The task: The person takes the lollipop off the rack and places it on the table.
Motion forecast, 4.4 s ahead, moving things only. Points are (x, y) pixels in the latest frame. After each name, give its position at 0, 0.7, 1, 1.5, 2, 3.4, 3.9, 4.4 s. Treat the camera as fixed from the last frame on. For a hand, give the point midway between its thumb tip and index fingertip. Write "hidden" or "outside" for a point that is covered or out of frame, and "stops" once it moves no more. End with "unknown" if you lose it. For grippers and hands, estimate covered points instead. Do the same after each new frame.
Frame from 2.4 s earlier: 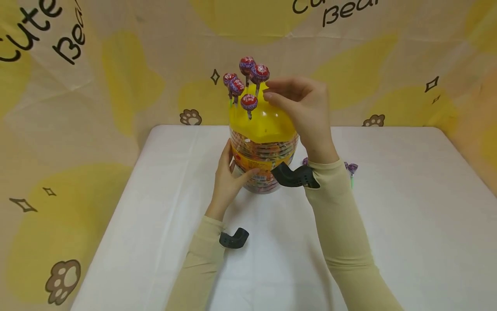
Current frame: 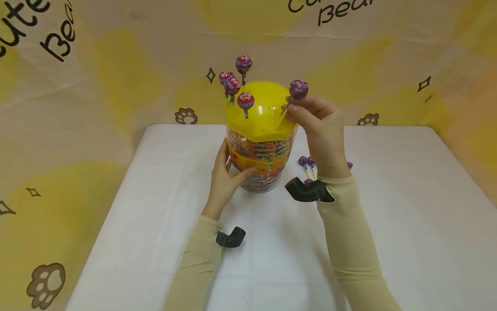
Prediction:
purple-wrapped lollipop with yellow stick: (297, 93) (323, 140) (330, 150) (332, 173) (330, 185) stops
right hand: (288, 102) (316, 148) (325, 159) (332, 179) (331, 191) (333, 178) (329, 158) (305, 135)

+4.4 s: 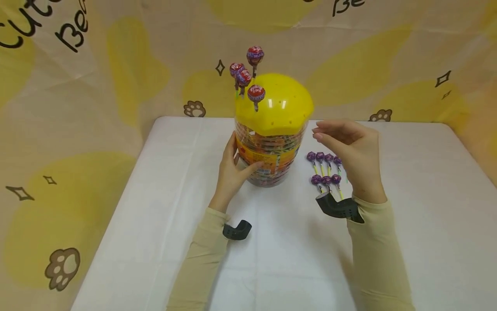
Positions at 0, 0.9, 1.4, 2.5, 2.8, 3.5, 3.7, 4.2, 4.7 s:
purple-wrapped lollipop with yellow stick: (256, 97) (256, 97) (256, 97) (269, 88) (284, 95) (326, 131) (333, 142) (347, 167) (349, 184)
right hand: (316, 130) (259, 106) (252, 104) (261, 99) (274, 106) (319, 140) (327, 152) (344, 173) (349, 190)

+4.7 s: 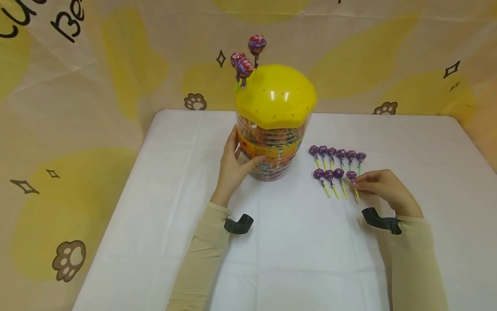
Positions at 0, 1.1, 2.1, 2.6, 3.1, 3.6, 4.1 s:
right hand: (352, 184) (350, 184) (354, 176) (345, 153) (328, 117) (305, 90) (275, 68)

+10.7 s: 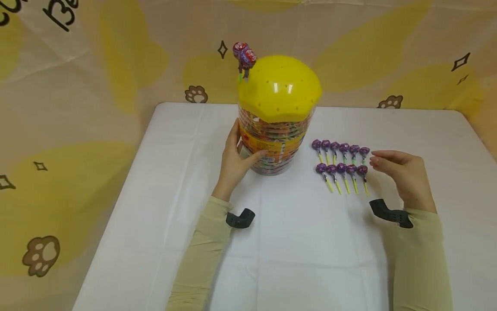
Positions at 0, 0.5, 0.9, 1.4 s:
right hand: (369, 157) (354, 131) (334, 103) (299, 79)

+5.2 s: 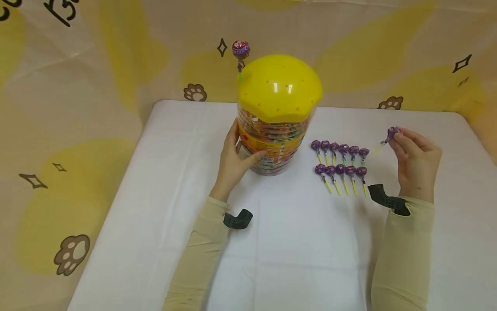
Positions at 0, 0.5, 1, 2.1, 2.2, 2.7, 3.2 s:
purple-wrapped lollipop with yellow stick: (391, 136) (379, 155) (375, 158) (372, 157) (372, 157) (372, 157) hidden
right hand: (395, 130) (382, 150) (378, 151) (387, 142) (388, 137) (367, 111) (320, 72)

